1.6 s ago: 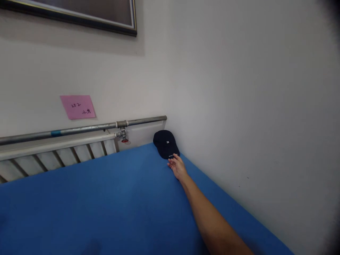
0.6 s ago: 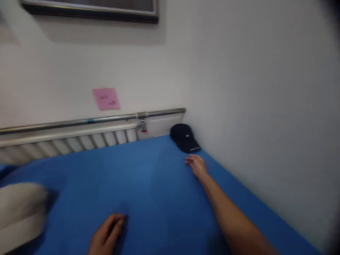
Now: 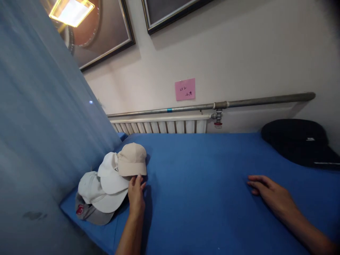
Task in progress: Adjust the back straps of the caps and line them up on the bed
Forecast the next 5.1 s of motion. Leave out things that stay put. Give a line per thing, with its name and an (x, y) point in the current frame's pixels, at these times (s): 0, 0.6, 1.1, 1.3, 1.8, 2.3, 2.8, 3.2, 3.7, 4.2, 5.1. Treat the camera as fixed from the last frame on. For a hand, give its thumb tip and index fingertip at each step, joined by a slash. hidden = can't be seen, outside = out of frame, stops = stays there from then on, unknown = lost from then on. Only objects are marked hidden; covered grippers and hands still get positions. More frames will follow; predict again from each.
beige baseball cap: (132, 159) (214, 190) (193, 196) (196, 198) (194, 200) (199, 192) (200, 189) (198, 190) (197, 193) (198, 195) (195, 193)
left hand: (139, 174)/(138, 174) (179, 171)/(178, 163) (179, 167)/(177, 158) (182, 173)/(186, 166) (206, 211)/(201, 210) (199, 177)/(195, 177) (189, 181)/(190, 177) (191, 182)/(190, 179) (189, 181)/(189, 177) (189, 179)/(186, 178) (191, 182)/(189, 181)
right hand: (250, 180)/(247, 178) (253, 183)/(245, 172) (224, 203)/(221, 197) (220, 201)/(211, 194) (221, 207)/(218, 206) (231, 204)/(232, 205) (226, 198)/(225, 202) (219, 211)/(212, 203) (203, 181)/(195, 179) (204, 183)/(202, 186) (205, 189)/(205, 193)

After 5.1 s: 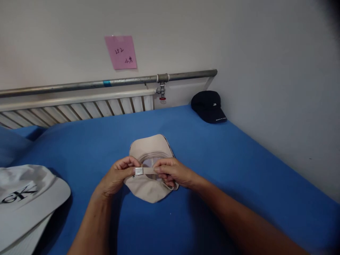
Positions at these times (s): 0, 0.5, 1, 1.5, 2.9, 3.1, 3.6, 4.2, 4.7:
left hand: (139, 168)/(138, 167) (140, 167)/(139, 166) (140, 165)/(139, 164) (142, 167)/(142, 163) (147, 172)/(148, 165) (148, 171)/(148, 164) (145, 167)/(145, 160) stops
right hand: (154, 170)/(155, 173) (152, 169)/(154, 173) (151, 169)/(154, 173) (151, 169)/(155, 174) (152, 174)/(155, 174) (152, 174)/(156, 173) (156, 164)/(155, 167) (154, 164)/(157, 169) (154, 162)/(158, 166)

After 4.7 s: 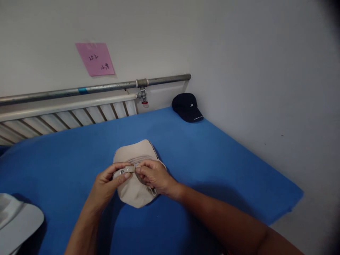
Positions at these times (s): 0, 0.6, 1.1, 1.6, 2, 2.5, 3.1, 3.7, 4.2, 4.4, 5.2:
left hand: (129, 173)/(128, 165) (129, 173)/(128, 165) (129, 173)/(128, 164) (129, 172)/(130, 165) (131, 174)/(129, 166) (131, 174)/(130, 167) (132, 177)/(131, 169) (128, 181)/(128, 171) (128, 178)/(124, 179) (122, 183)/(127, 183) (121, 183)/(118, 195)
right hand: (136, 168)/(140, 171) (136, 167)/(140, 172) (136, 167)/(141, 172) (135, 167)/(140, 172) (135, 169)/(140, 172) (136, 169)/(138, 169) (137, 172)/(138, 166) (140, 174)/(139, 168) (133, 185)/(129, 178) (132, 186)/(128, 176) (132, 188)/(129, 178)

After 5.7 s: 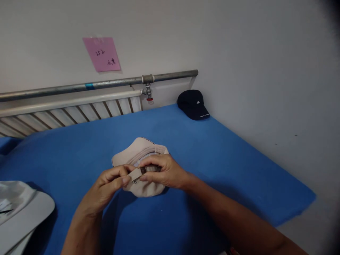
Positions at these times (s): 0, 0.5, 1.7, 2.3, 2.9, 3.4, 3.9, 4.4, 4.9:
beige baseball cap: (142, 166) (141, 166) (138, 169) (137, 173) (137, 174) (135, 177) stops
left hand: (129, 176)/(124, 188) (130, 174)/(124, 184) (135, 182)/(126, 191) (134, 181)/(125, 191) (135, 180)/(133, 186) (137, 190)/(140, 185) (137, 183)/(140, 171) (136, 175)/(134, 166) (136, 170)/(129, 169)
right hand: (140, 179)/(137, 170) (141, 177)/(139, 169) (137, 182)/(145, 183) (137, 180)/(147, 181) (138, 179)/(133, 171) (138, 181)/(139, 177) (141, 171)/(142, 165) (142, 170)/(144, 167) (142, 170)/(144, 169)

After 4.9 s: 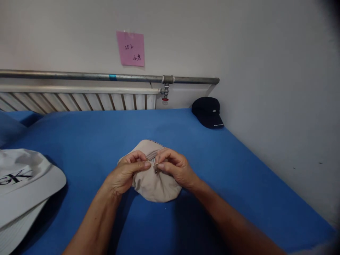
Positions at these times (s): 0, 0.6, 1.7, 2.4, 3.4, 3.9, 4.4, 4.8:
left hand: (152, 163)/(144, 162) (153, 165)/(144, 163) (152, 162)/(142, 160) (150, 161)/(141, 160) (150, 165)/(142, 161) (151, 166)/(142, 161) (149, 168)/(143, 161) (161, 169)/(157, 166)
right hand: (158, 165)/(160, 164) (159, 168)/(160, 170) (158, 165)/(159, 168) (158, 165)/(155, 166) (155, 168)/(159, 167) (158, 168)/(160, 169) (160, 168)/(161, 170) (166, 159)/(166, 162)

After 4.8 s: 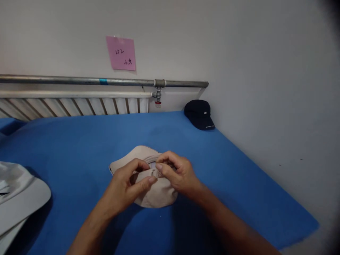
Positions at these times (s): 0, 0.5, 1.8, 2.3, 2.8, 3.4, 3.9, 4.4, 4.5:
beige baseball cap: (149, 177) (153, 176) (155, 178) (140, 195) (120, 194) (153, 165) (151, 161) stops
left hand: (153, 176)/(149, 172) (147, 173)/(153, 170) (142, 168)/(136, 176) unknown
right hand: (157, 165)/(158, 168) (167, 153)/(166, 155) (175, 157)/(172, 156) (158, 170)/(153, 155) (163, 169)/(163, 170) (171, 144)/(167, 144) (176, 143)/(172, 144) (167, 153)/(167, 148) (169, 152)/(168, 152)

